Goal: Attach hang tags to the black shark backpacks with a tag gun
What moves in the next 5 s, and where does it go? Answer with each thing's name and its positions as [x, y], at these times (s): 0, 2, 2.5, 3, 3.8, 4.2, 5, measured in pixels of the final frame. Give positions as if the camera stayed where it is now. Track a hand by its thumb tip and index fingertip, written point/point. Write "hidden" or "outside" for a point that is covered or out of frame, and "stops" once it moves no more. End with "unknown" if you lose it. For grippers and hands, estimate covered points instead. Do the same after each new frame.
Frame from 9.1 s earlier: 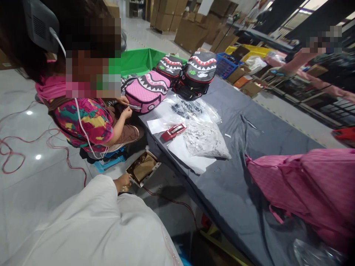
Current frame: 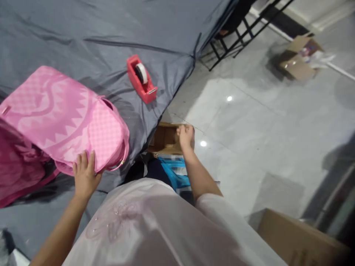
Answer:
pink shark backpack: [69, 122] hidden hidden [107, 131] [110, 127] [111, 129] [111, 126]

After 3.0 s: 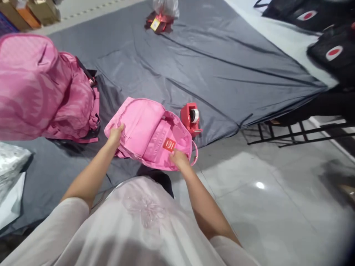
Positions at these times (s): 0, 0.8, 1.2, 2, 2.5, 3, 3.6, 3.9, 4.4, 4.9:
left hand: [127, 122]/[124, 124] [127, 120]/[118, 115] [160, 116]/[158, 108] [161, 116]/[158, 103] [160, 117]/[158, 103] stops
right hand: [170, 153]/[170, 150] [162, 122]/[158, 122] [158, 127]/[157, 122] [160, 130]/[156, 125] stops

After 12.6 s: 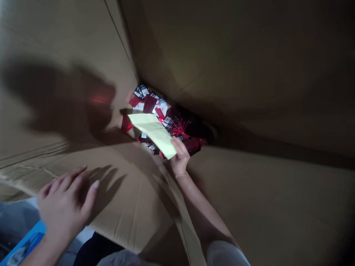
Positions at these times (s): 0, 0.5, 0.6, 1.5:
yellow paper with handwriting: [154, 133] outside hidden hidden
left hand: [95, 182]/[95, 168] [78, 177]/[90, 152] [87, 192]/[121, 171] unknown

